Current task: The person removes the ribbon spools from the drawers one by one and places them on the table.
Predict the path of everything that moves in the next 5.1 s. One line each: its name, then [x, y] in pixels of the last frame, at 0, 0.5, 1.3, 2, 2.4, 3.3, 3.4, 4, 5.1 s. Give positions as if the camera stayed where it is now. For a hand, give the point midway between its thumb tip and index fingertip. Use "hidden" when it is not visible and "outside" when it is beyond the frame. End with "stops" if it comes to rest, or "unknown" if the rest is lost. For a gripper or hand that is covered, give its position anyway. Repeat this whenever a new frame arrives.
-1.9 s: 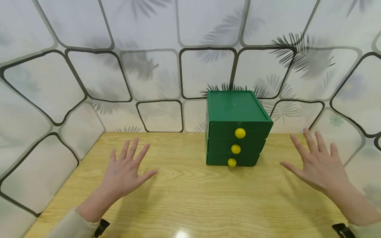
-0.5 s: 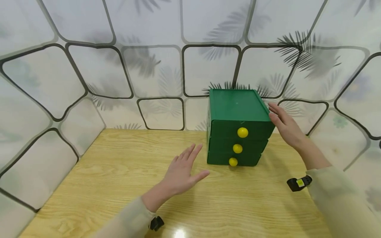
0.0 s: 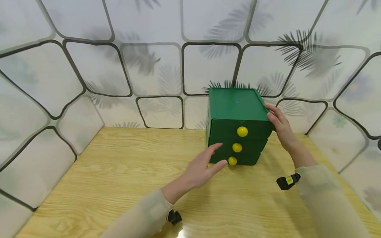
green top drawer with yellow knob: [242, 129] [242, 129] [242, 128] [242, 128] [244, 133] [250, 153] [251, 156] [255, 168] [255, 170]
pink ribbon spool: hidden hidden hidden hidden hidden [227, 130] [227, 132] [229, 140] [229, 142]
red ribbon spool: hidden hidden hidden hidden hidden [254, 130] [256, 132] [258, 140] [259, 141]
left hand: [224, 151] [241, 146] [247, 135] [248, 134] [250, 139] [257, 164] [259, 169] [264, 183] [245, 195]

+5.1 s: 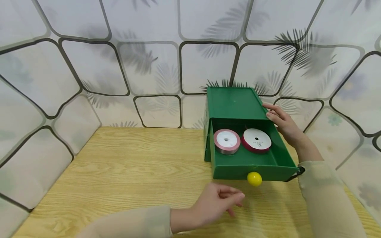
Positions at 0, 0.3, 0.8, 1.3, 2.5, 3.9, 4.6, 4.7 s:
pink ribbon spool: [227, 141] [227, 141] [227, 141] [227, 141] [229, 141] [231, 144] [236, 137] [237, 135]
left hand: [243, 193] [210, 184] [186, 150] [202, 130] [235, 140] [234, 145] [241, 137] [240, 135]

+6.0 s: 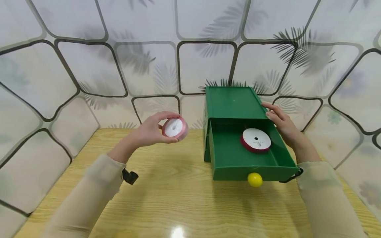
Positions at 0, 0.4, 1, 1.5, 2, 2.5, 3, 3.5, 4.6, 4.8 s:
pink ribbon spool: [174, 129] [164, 136] [153, 146] stops
left hand: [178, 129] [166, 135] [155, 144] [153, 146] [156, 142] [178, 136] [201, 135] [227, 132] [255, 138] [256, 137]

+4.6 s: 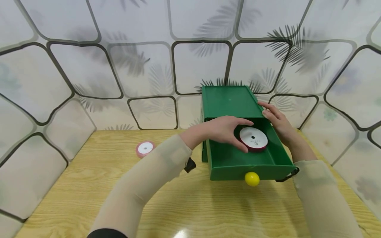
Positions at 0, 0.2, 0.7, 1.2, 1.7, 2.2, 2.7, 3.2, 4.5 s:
red ribbon spool: [253, 139] [253, 139] [254, 139] [254, 144] [256, 140] [248, 126] [223, 116] [198, 117] [170, 142]
left hand: [251, 137] [252, 136] [254, 138] [254, 142] [256, 138] [248, 125] [223, 116] [199, 117] [171, 141]

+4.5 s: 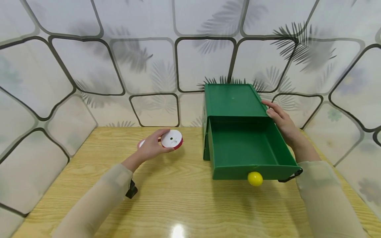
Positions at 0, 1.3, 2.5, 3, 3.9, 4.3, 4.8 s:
left hand: [173, 139] [171, 146] [194, 162] [217, 189] [253, 186] [259, 183] [260, 179]

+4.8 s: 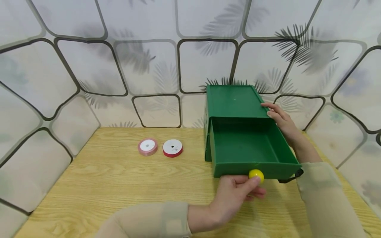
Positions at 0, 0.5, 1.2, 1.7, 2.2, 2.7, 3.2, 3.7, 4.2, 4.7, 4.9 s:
green top drawer with yellow knob: [254, 165] [251, 157] [245, 140] [242, 131] [240, 126] stops
green middle drawer with yellow knob: hidden hidden hidden [249, 142] [249, 142] [249, 142] [249, 142] [240, 142] [240, 145] [244, 157] [245, 162]
left hand: [261, 179] [256, 168] [250, 148] [247, 137] [244, 130] [242, 138] [235, 153] [238, 147] [240, 151] [243, 166] [245, 171]

